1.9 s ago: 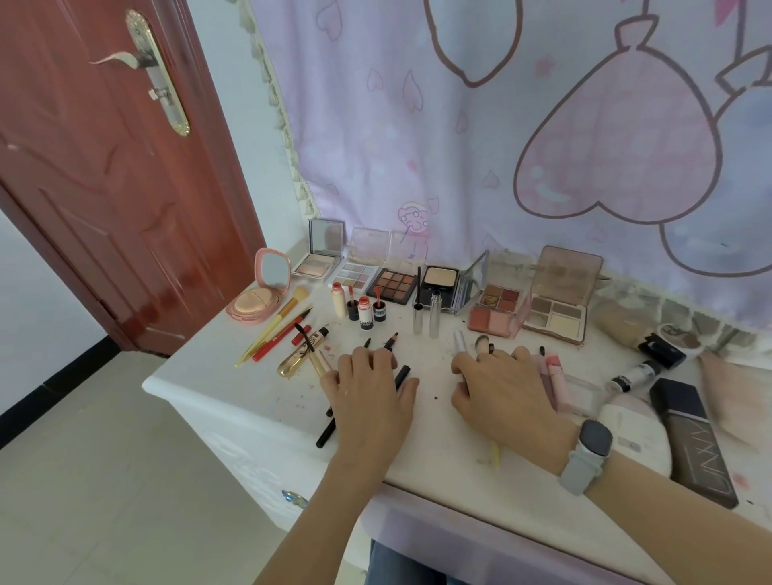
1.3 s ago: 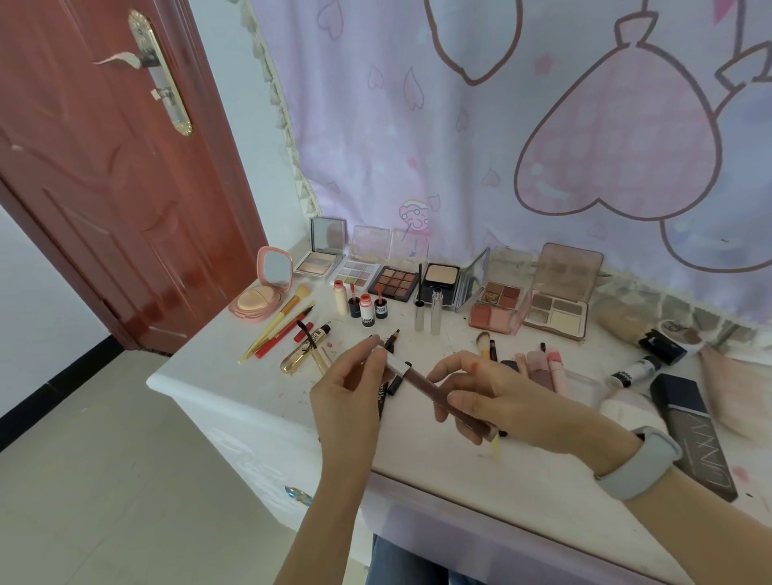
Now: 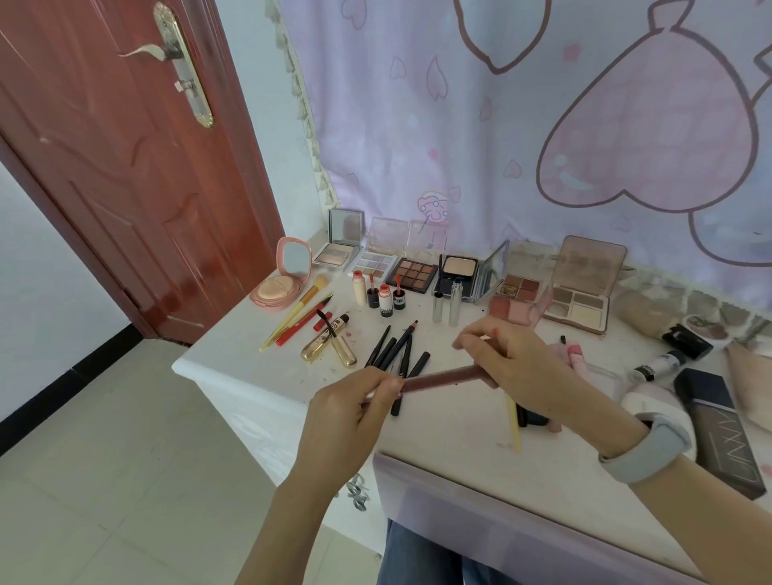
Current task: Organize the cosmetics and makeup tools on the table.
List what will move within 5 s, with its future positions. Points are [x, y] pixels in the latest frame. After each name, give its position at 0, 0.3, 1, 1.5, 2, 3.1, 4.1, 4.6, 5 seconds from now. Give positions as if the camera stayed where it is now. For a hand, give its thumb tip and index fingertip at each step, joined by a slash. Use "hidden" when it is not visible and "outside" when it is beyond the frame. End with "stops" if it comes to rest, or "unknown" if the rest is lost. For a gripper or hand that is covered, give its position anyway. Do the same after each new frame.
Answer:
brown lettered lip gloss tube: [440, 379] [433, 363] [345, 346] [401, 354] [390, 363] [441, 370] [429, 368] stops
white-handled red lip gloss wand: hidden hidden [408, 354] [467, 332] [556, 288] [464, 382] [456, 385] stops
yellow makeup brush with gold ferrule: [510, 404] [510, 404] [510, 404] [510, 404] [510, 404] [510, 404] [510, 404] [516, 399] [554, 383]
left hand: [392, 376]/[395, 396] [383, 364]/[394, 391] [389, 355]/[407, 349] [396, 366]/[388, 330] [361, 379]/[372, 371] [426, 400]/[427, 385] [462, 406]/[466, 382] [460, 404]/[460, 387] [449, 387]/[454, 375]
right hand: [458, 335]/[447, 345] [459, 326]/[448, 334] [432, 365]/[418, 376] [473, 310]/[464, 322] [593, 276]/[583, 279] [477, 400]/[482, 393] [507, 411]/[521, 427] [513, 436]/[512, 427] [538, 398]/[535, 396]

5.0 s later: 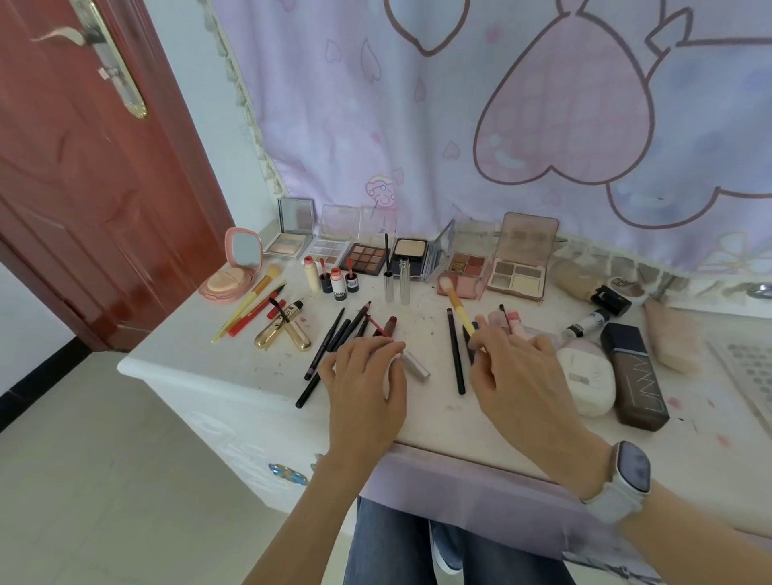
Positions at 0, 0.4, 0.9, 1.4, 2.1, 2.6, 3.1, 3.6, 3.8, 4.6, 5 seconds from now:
yellow makeup brush with gold ferrule: [468, 327] [319, 305] [169, 338] [197, 322] [240, 293] [252, 292] [252, 303] stops
black eyeliner pencil: [456, 351] [456, 351] [456, 351] [456, 351] [456, 351] [456, 351] [456, 351] [456, 351] [456, 351] [451, 320] [390, 357]
left hand: [397, 357]/[403, 347] [340, 308]/[353, 303] [163, 359]/[172, 337] [184, 343]/[195, 331] [234, 301]/[235, 295] [238, 303]/[243, 302] [215, 319]/[218, 308] [376, 361]/[381, 345] [413, 392]/[419, 374] [425, 352]/[416, 322] [376, 372]/[388, 373]
right hand: [479, 359]/[476, 357] [383, 364]/[380, 360] [269, 466]/[253, 428] [232, 420]/[226, 366] [238, 414]/[227, 365] [241, 413]/[226, 366] [243, 401]/[226, 364] [464, 373]/[466, 364] [454, 391]/[474, 391] [493, 285]/[481, 291] [405, 331]/[395, 331]

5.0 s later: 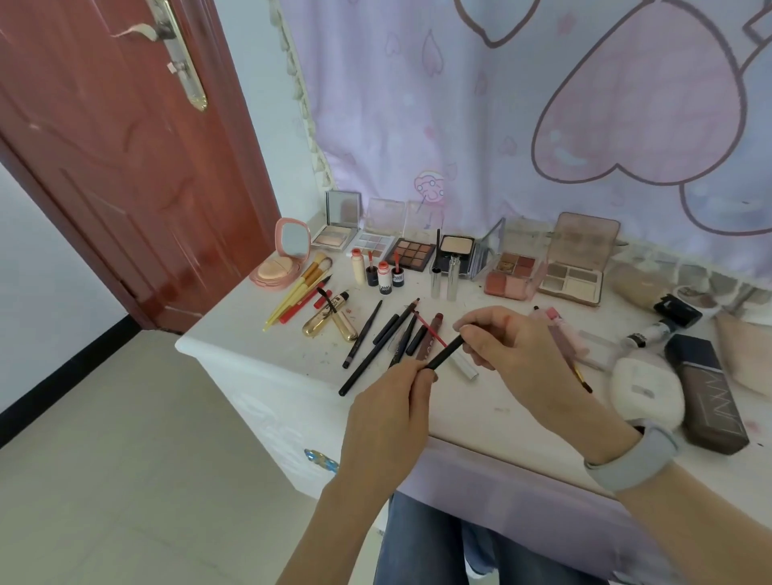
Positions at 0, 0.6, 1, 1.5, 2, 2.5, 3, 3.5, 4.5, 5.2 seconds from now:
black eyeliner pencil: [444, 353] [435, 364] [456, 373] [504, 380] [467, 357] [492, 334] [479, 362] stops
black eyeliner cap: hidden hidden hidden hidden [535, 363] [519, 386] [485, 380] stops
navy lipstick tube: [527, 352] [527, 352] [527, 352] [527, 352] [527, 352] [527, 352] [527, 352] [526, 356] [514, 356] [500, 360]
left hand: [427, 368]/[438, 369] [416, 382]/[425, 385] [449, 381]/[460, 377] [497, 383]/[504, 375] [464, 363]/[462, 332] [495, 327]/[480, 324] [475, 396]/[482, 381] [495, 406]/[491, 396] [484, 381]/[484, 357] [508, 370]/[500, 350]
right hand: [459, 328]/[450, 327] [461, 332]/[448, 333] [475, 348]/[468, 347] [521, 359]/[515, 359] [533, 373]/[544, 372] [514, 409]/[520, 406] [512, 404]/[501, 391] [524, 381]/[531, 348] [515, 372]/[519, 348] [521, 330]/[532, 340]

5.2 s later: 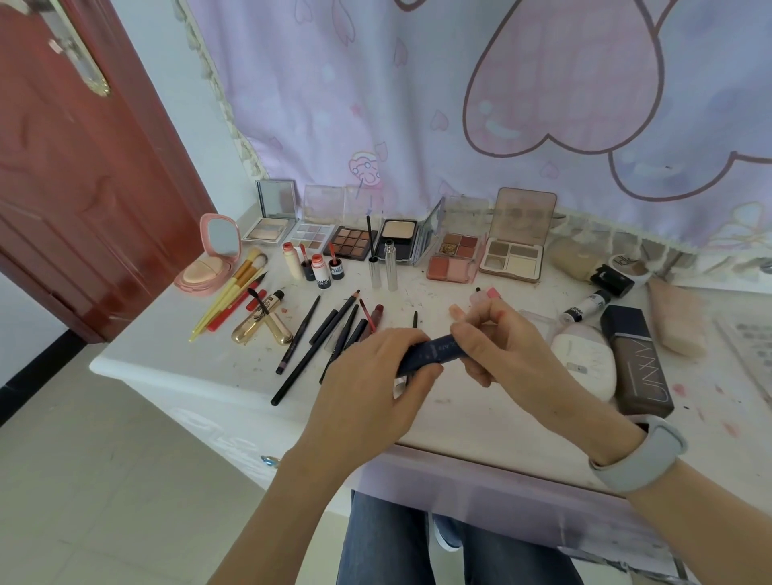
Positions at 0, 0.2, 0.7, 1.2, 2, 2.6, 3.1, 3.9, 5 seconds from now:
navy lipstick tube: [429, 353] [440, 359] [382, 319] [416, 263] [423, 273] stops
navy lipstick cap: hidden hidden [496, 268] [459, 268] [443, 284] stops
peach lip gloss tube: [457, 314] [457, 314] [457, 314] [457, 314] [457, 314] [451, 317] [446, 320] [470, 384] [497, 392]
brown-handled lip gloss wand: [500, 356] [500, 356] [500, 356] [500, 356] [500, 356] [445, 339] [398, 325] [418, 387] [416, 406]
left hand: [437, 364]/[431, 342] [450, 368]/[442, 353] [397, 323]/[399, 318] [421, 272]/[422, 260] [419, 273]/[417, 257] [391, 321]/[396, 302] [369, 333]/[376, 311] [417, 389]/[422, 404] [423, 395]/[431, 390]
right hand: [449, 319]/[462, 329] [445, 325]/[463, 341] [504, 259]/[485, 260] [454, 271]/[452, 253] [448, 278]/[443, 245] [439, 300]/[428, 293] [479, 308]/[483, 308] [495, 353]/[497, 366] [518, 373]/[486, 363]

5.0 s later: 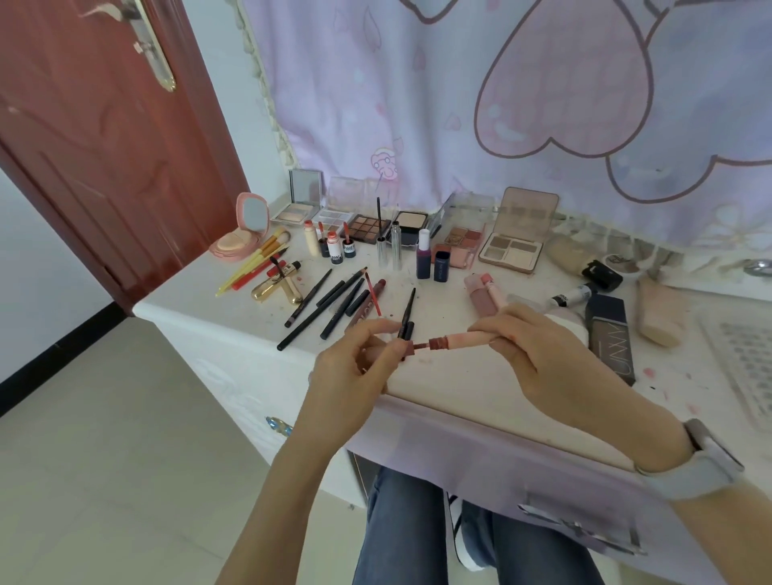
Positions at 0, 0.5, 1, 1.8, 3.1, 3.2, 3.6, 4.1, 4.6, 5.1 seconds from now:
peach lip gloss tube: [464, 340] [540, 244] [451, 263] [446, 268] stops
brown-handled lip gloss wand: [396, 350] [361, 280] [426, 269] stops
frosted pink lip gloss bottle: [482, 299] [482, 299] hidden hidden [464, 340] [468, 342] [473, 349] [456, 346] [451, 344] [446, 339]
frosted pink applicator cap: hidden hidden hidden hidden [497, 332] [499, 335] [506, 345] [493, 340] [487, 340] [487, 329]
left hand: [401, 339]/[409, 335] [362, 276]/[371, 282] [428, 266]/[434, 271] [430, 267]/[434, 269] [462, 335]/[464, 328] [465, 335]/[466, 333] [471, 340]/[472, 336] [456, 333]/[460, 335] [450, 331]/[450, 329] [431, 320]/[444, 347]
right hand: [488, 330]/[462, 323] [524, 255]/[517, 248] [445, 271]/[449, 282] [455, 274]/[461, 258] [485, 316]/[495, 333] [489, 321]/[502, 339] [490, 315]/[483, 342] [475, 339]/[459, 324] [470, 339]/[456, 317] [488, 346]/[467, 319]

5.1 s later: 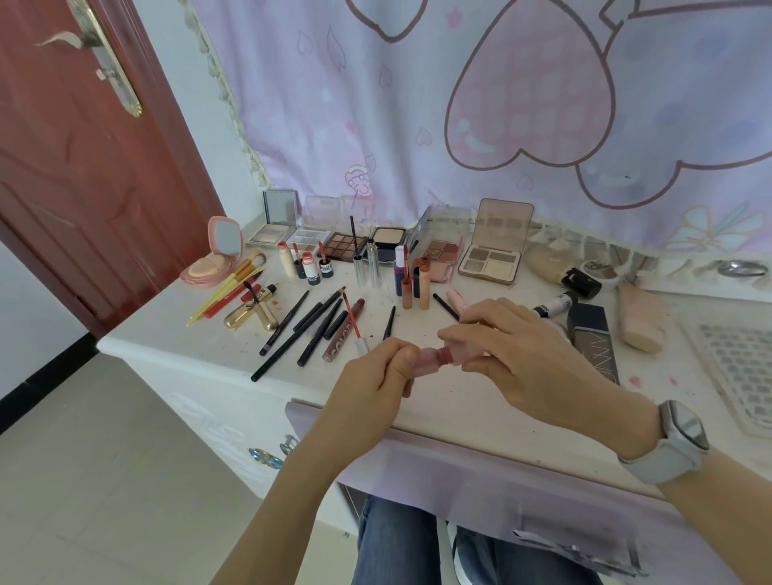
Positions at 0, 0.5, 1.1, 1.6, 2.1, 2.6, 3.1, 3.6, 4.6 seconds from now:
frosted pink lip gloss bottle: [426, 361] [345, 318] [385, 294] [410, 308] [412, 307] [412, 307] [412, 307] [412, 307] hidden
frosted pink applicator cap: [466, 351] [513, 294] [460, 292] [435, 310] stops
pale pink lipstick: [458, 302] [458, 302] [458, 302] [458, 302] [458, 302] [481, 277] [474, 387] [455, 391] [405, 309]
left hand: [409, 342]/[423, 370] [341, 317]/[367, 311] [394, 294]/[390, 293] [415, 306]/[412, 296] [399, 300]/[391, 284] [398, 314]/[401, 294] [479, 391]/[477, 378] [468, 389]/[465, 376] [414, 318]/[406, 306]
right hand: [470, 365]/[446, 338] [499, 305]/[491, 280] [450, 292]/[451, 286] [428, 309]/[435, 315] [450, 310]/[460, 278] [484, 276]/[477, 268] [468, 337]/[467, 355] [461, 362]/[474, 370] [468, 295]/[465, 293]

